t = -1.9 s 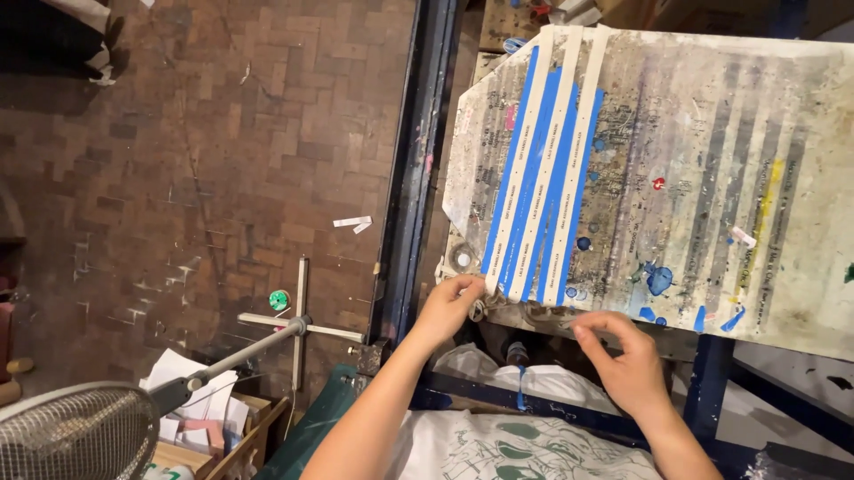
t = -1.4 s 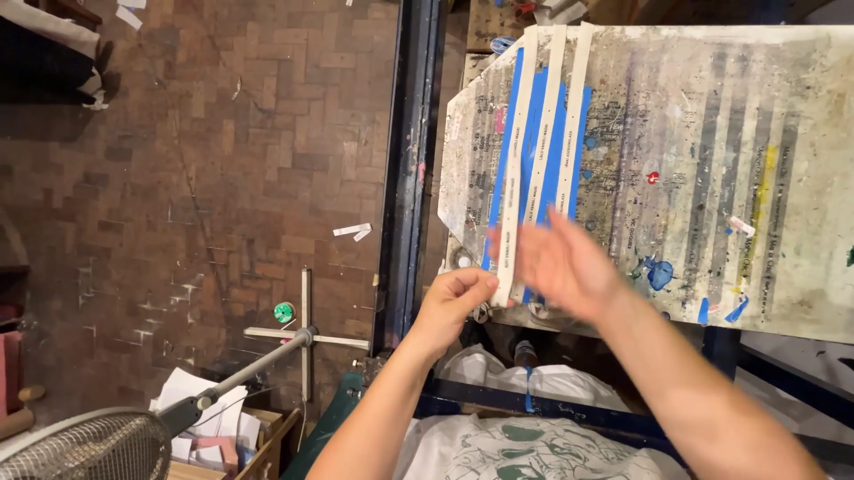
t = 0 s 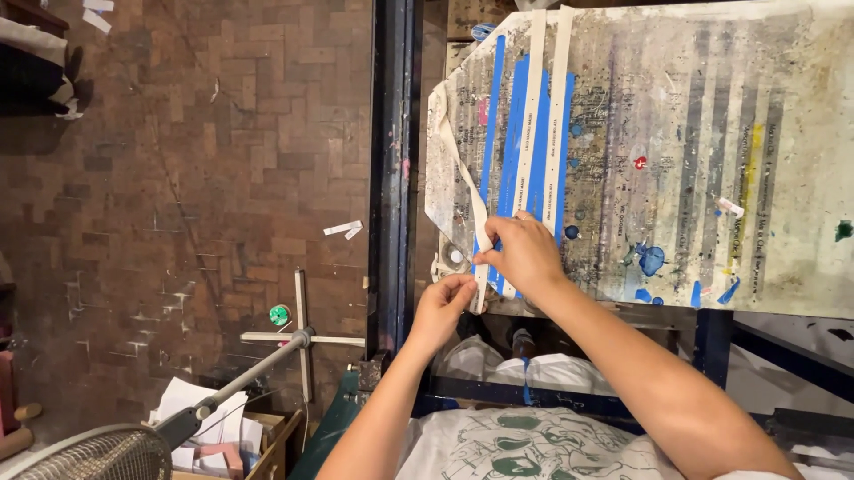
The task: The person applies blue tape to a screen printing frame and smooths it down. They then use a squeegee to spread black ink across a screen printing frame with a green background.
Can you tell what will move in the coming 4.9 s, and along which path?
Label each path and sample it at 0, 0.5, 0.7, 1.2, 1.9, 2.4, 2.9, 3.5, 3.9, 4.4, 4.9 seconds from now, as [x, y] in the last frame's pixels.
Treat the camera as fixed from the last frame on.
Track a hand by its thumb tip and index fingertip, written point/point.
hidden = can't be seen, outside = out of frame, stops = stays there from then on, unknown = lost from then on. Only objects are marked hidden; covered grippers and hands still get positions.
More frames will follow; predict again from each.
cream printed fabric ribbon: [470, 184] [469, 187] [470, 186] [471, 187] [470, 187] [473, 187] [475, 168] [459, 147] [463, 161] [498, 150] [500, 142]
left hand: [473, 284]/[479, 282] [474, 297]/[480, 299] [477, 299]/[483, 301] [475, 298]/[479, 300] [478, 298]/[484, 300] [451, 276]/[457, 266] [473, 48]/[485, 70] [408, 129]/[391, 111] [507, 251]/[499, 245] [519, 3]/outside [523, 35]/outside
right hand: [481, 263]/[494, 247] [482, 265]/[493, 249] [483, 263]/[495, 250] [483, 263]/[494, 252] [485, 262]/[496, 251] [486, 264]/[497, 250] [485, 265]/[499, 254] [486, 264]/[497, 255] [495, 255]/[500, 243] [484, 263]/[515, 188] [483, 265]/[503, 197]

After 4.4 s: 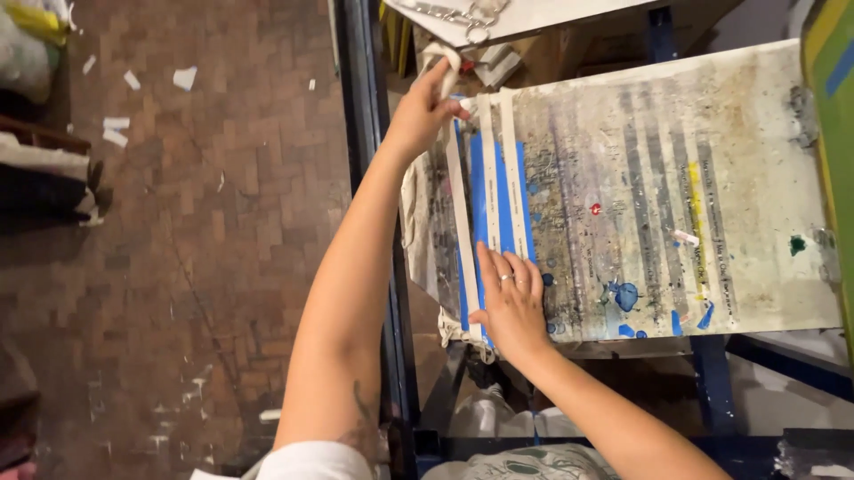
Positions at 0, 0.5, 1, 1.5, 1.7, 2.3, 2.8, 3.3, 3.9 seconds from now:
left hand: [454, 95]/[453, 54] [466, 114]/[441, 41] [474, 115]/[457, 77] [475, 154]/[460, 122] [474, 190]/[462, 114] [474, 193]/[460, 99] [473, 194]/[460, 99] [470, 201]/[463, 97] [473, 216]/[463, 101]
right hand: [467, 315]/[480, 244] [468, 317]/[474, 253] [470, 314]/[465, 254] [464, 324]/[468, 248] [461, 327]/[467, 249] [465, 323]/[469, 271] [468, 320]/[472, 298] [477, 326]/[464, 296] [480, 320]/[469, 261]

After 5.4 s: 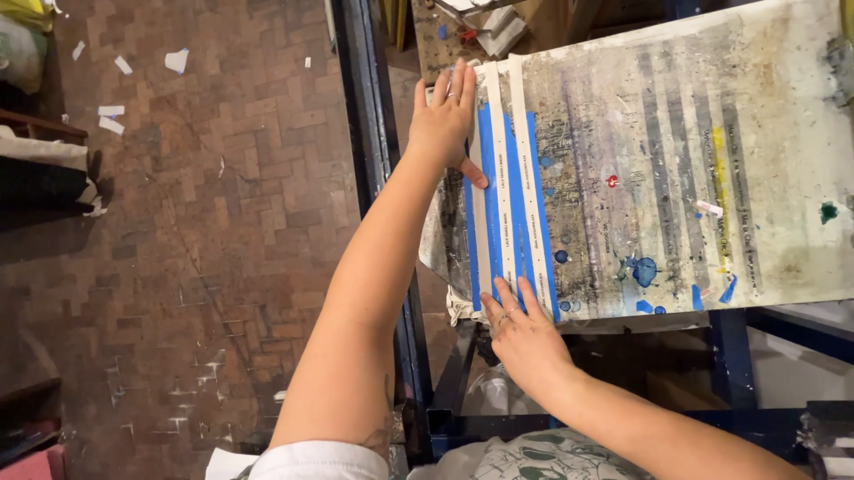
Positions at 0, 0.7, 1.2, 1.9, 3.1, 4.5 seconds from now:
cream printed fabric ribbon: [503, 187] [503, 187] [503, 187] [503, 187] [509, 211] [493, 212]
left hand: [484, 193]/[470, 70] [394, 116]/[374, 75] [529, 194]/[478, 137] [518, 149]/[464, 101] [540, 329]/[558, 318] [509, 351]/[522, 327]
right hand: [520, 338]/[496, 308] [504, 326]/[496, 304] [546, 332]/[538, 308] [579, 344]/[575, 317] [557, 340]/[541, 334] [511, 319]/[520, 302]

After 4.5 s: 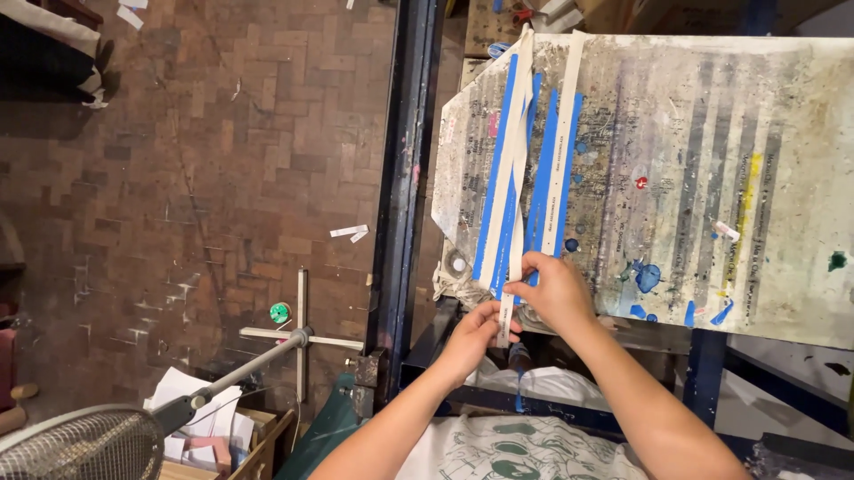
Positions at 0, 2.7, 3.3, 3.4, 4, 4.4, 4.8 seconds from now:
cream printed fabric ribbon: [518, 187] [535, 169] [538, 173] [532, 168] [530, 171] [531, 183] [543, 162]
left hand: [496, 328]/[514, 309] [535, 27]/[521, 43] [540, 267]/[529, 275] [555, 216]/[549, 238] [568, 2]/[569, 15] [561, 114]/[528, 120] [587, 33]/outside
right hand: [508, 296]/[521, 283] [508, 298]/[523, 290] [519, 292]/[536, 272] [511, 293]/[544, 253] [506, 292]/[545, 237] [505, 292]/[544, 237] [506, 291]/[559, 221]

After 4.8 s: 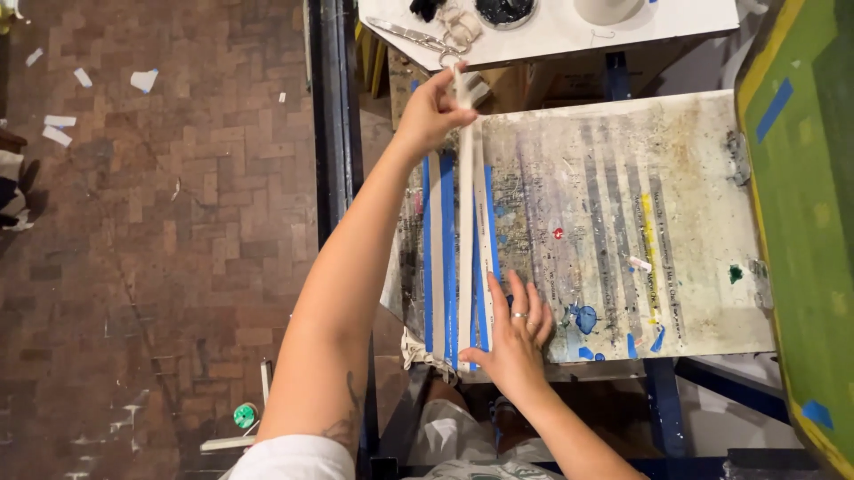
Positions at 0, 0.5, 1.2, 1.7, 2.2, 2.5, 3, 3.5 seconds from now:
cream printed fabric ribbon: [466, 227] [460, 236] [461, 236] [458, 239] [457, 247] [457, 252] stops
left hand: [476, 116]/[470, 74] [465, 133]/[441, 65] [469, 130]/[437, 79] [471, 148]/[454, 134] [467, 223]/[450, 158] [470, 225]/[458, 145] [471, 228]/[462, 144] [468, 229]/[463, 135]
right hand: [458, 355]/[491, 279] [462, 356]/[478, 280] [462, 359]/[465, 279] [460, 360]/[460, 277] [461, 362]/[461, 287] [459, 359]/[456, 314] [461, 403]/[459, 352] [463, 389]/[460, 337]

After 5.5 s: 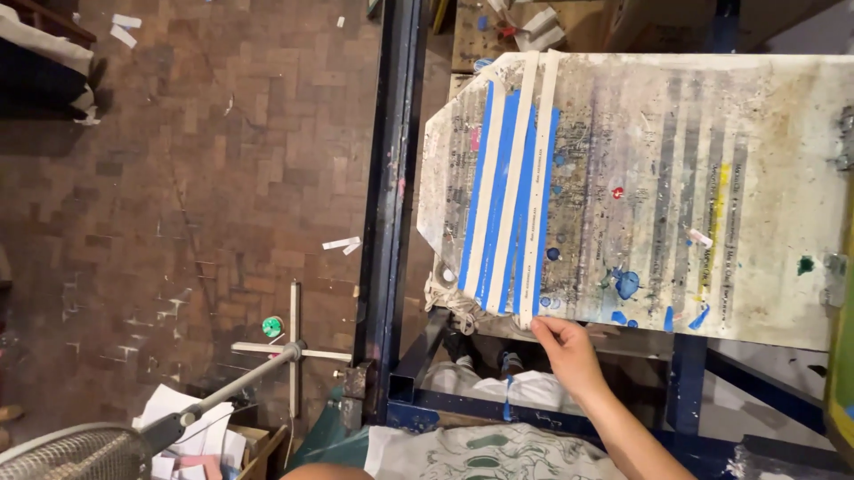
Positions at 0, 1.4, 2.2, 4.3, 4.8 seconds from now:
cream printed fabric ribbon: [538, 187] [550, 211] [551, 214] [573, 172] [567, 185]
left hand: outside/[583, 471] [510, 350]/[535, 334] [516, 362]/[539, 348] [597, 78]/[588, 63] [552, 303]/[546, 296]
right hand: [533, 324]/[525, 317] [529, 309]/[539, 297] [528, 308]/[538, 299] [525, 310]/[539, 306] [535, 302]/[549, 272]

